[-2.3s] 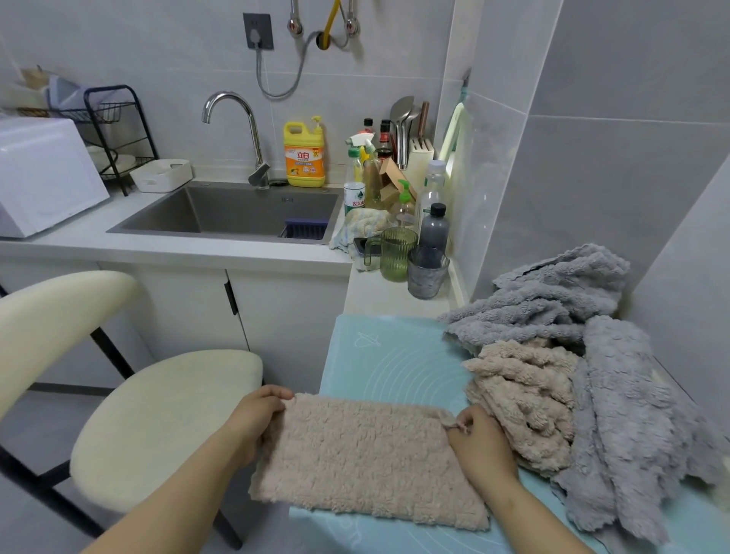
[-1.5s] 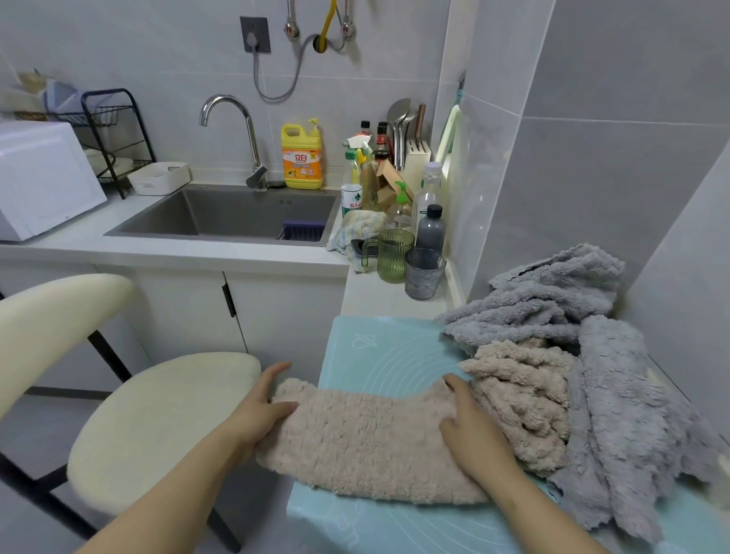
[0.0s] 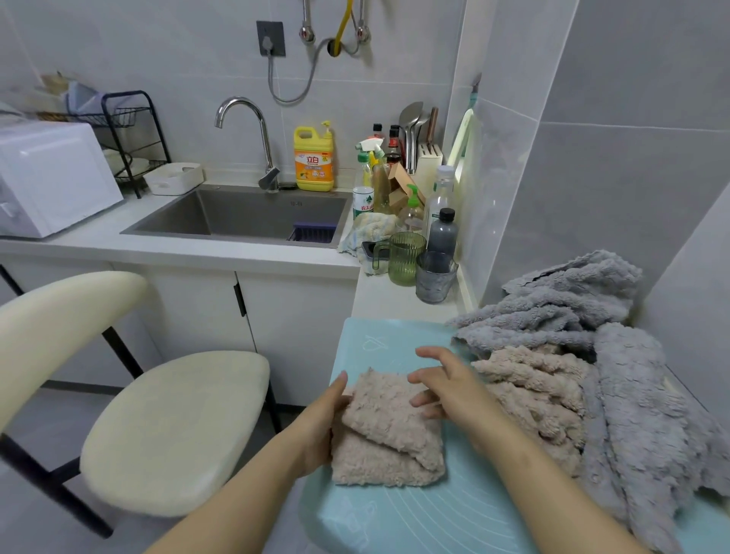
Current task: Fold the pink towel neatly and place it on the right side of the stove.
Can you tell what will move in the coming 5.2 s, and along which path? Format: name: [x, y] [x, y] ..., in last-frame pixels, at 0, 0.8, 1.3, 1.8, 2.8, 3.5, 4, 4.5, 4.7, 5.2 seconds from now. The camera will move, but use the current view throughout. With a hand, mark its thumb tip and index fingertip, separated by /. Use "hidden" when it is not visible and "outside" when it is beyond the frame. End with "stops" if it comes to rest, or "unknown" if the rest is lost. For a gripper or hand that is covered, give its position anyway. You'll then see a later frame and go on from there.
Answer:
pink textured towel: [388, 432] [378, 430] [382, 432] [376, 433] [364, 440] hidden hidden hidden hidden hidden
left hand: [350, 373]/[375, 401] [366, 407]/[366, 403] [351, 376]/[337, 342] [371, 403]/[359, 377] [343, 394]/[349, 395] unknown
right hand: [415, 371]/[409, 350] [423, 504]/[391, 434] [410, 405]/[401, 382] [388, 421]/[386, 385] [370, 434]/[354, 412] unknown

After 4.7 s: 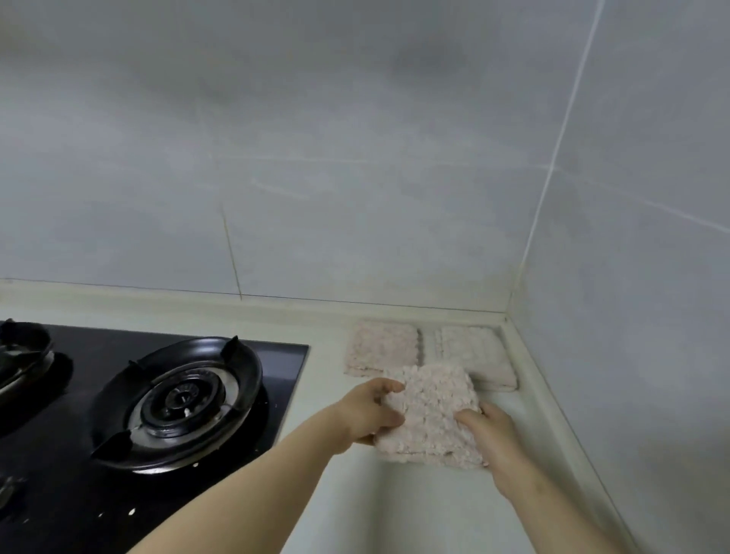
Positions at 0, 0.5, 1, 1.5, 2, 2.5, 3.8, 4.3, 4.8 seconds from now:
pink textured towel: [431, 415] [473, 411] [489, 425] [520, 433] hidden hidden hidden hidden hidden
left hand: [399, 418]/[403, 388] [449, 417]/[443, 372] [482, 444]/[463, 395] [411, 390]/[413, 385] outside unknown
right hand: [455, 419]/[447, 411] [502, 427]/[507, 410] [505, 421]/[513, 394] [449, 407]/[448, 387] [1, 526]/outside outside outside outside outside

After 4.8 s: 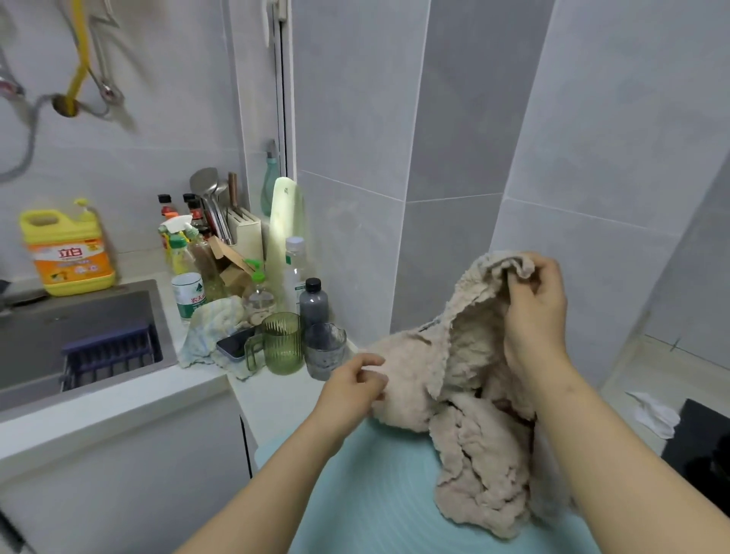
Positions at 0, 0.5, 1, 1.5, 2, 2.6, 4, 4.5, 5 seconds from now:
pink textured towel: [456, 343] [391, 363] [370, 409] [397, 439] [399, 443] outside [409, 520] [417, 528] [418, 527]
crumpled pink towels: [481, 457] [487, 473] [464, 448] [468, 362] [484, 397] stops
left hand: [384, 376]/[387, 359] [337, 361]/[341, 341] [322, 399]/[321, 389] [353, 439]/[349, 417] [343, 455]/[346, 420] [327, 504]/[321, 509] [350, 546]/[361, 527] outside outside
right hand: [511, 272]/[513, 263] [452, 310]/[447, 307] [480, 441]/[464, 427] [484, 362]/[488, 332] [437, 424]/[425, 415] [417, 490]/[424, 490] [424, 507]/[412, 512] [472, 548]/[459, 537] outside

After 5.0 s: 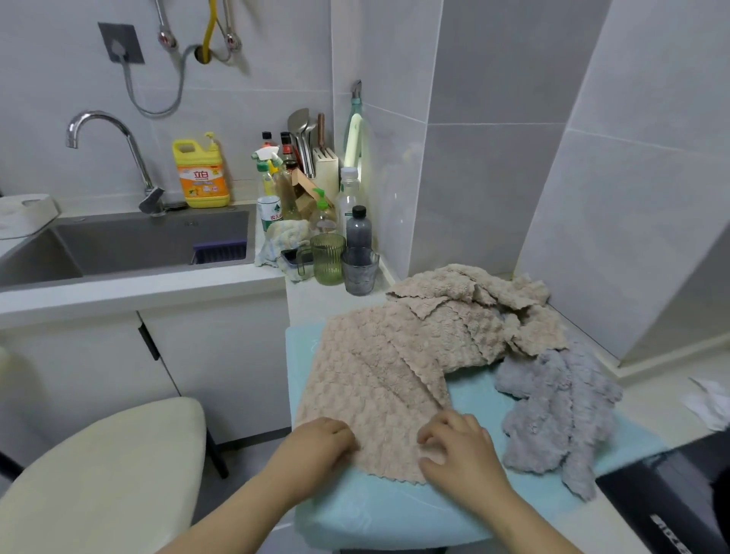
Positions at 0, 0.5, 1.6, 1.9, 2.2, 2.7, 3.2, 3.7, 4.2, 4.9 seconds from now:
pink textured towel: [373, 394] [365, 415] [373, 452] [387, 454] [383, 455] [381, 468] [386, 471] [388, 461] [390, 447] [384, 445]
left hand: [348, 447]/[353, 442] [335, 453]/[331, 441] [323, 443]/[329, 446] [333, 449]/[337, 419] [304, 438]/[298, 410] [298, 489]/[297, 466] [304, 450]/[294, 450] [299, 421]/[293, 425] [306, 397]/[299, 400] [312, 408]/[289, 394]
right hand: [416, 460]/[413, 442] [435, 467]/[430, 461] [412, 466]/[416, 458] [447, 440]/[454, 459] [443, 465]/[461, 447] [461, 488]/[462, 478] [458, 469]/[468, 466] [467, 433]/[472, 438] [470, 405]/[469, 403] [451, 428]/[470, 431]

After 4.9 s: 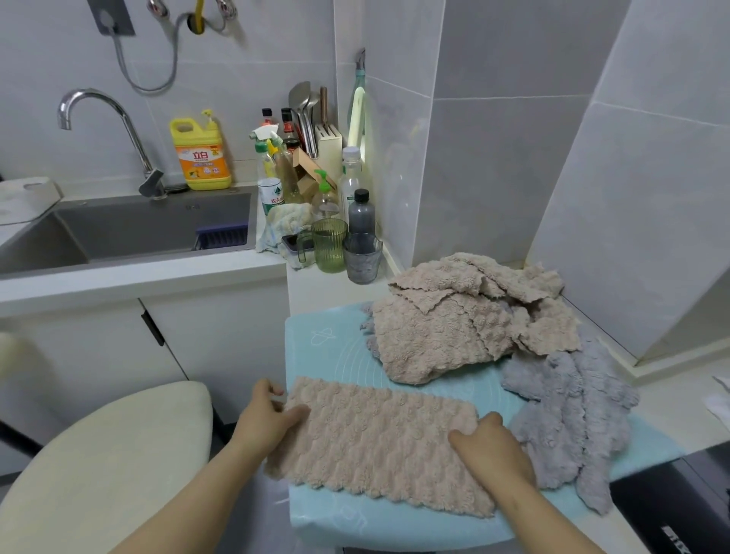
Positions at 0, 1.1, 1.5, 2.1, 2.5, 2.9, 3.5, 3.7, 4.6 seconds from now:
pink textured towel: [382, 444] [420, 443] [358, 452] [356, 446] [357, 442] [357, 442] [357, 441] [358, 442] outside
left hand: [309, 405]/[286, 390] [379, 429]/[381, 411] [336, 369]/[352, 397] [326, 401]/[341, 386] [346, 429]/[349, 387] [349, 428]/[339, 390] [324, 437]/[313, 437] [329, 437]/[307, 420] outside/[584, 534]
right hand: [452, 428]/[473, 431] [478, 407]/[487, 386] [371, 394]/[363, 394] [393, 429]/[387, 432] [360, 430]/[364, 420] [366, 430]/[377, 394] [370, 441]/[402, 400] [371, 444]/[396, 429] outside

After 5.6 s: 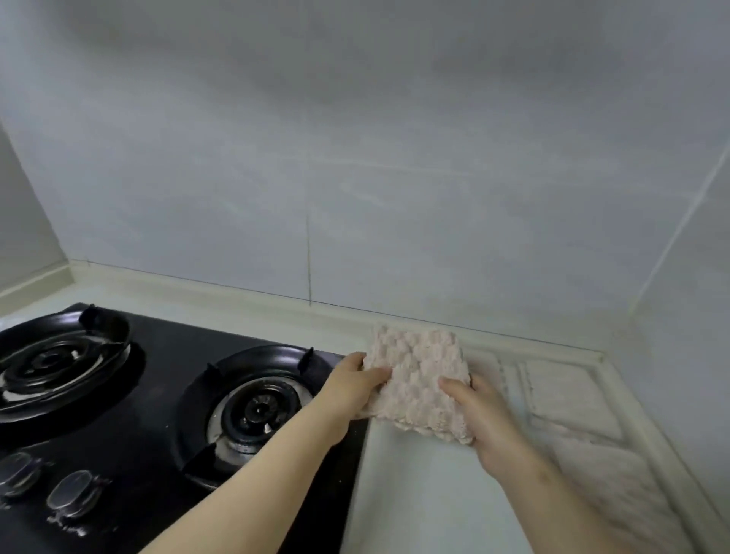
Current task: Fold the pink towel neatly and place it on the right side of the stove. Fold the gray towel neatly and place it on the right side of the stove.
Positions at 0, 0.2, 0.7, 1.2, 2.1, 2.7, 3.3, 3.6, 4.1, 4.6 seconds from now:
pink textured towel: [416, 382] [461, 405] [471, 464] [464, 469] hidden hidden hidden hidden hidden hidden
left hand: [388, 365]/[385, 359] [433, 394]/[428, 387] [432, 458]/[449, 437] [425, 439]/[428, 418] outside outside outside outside outside outside
right hand: [435, 381]/[431, 370] [481, 411]/[474, 399] [502, 472]/[497, 439] [488, 457]/[500, 430] outside outside outside outside outside outside

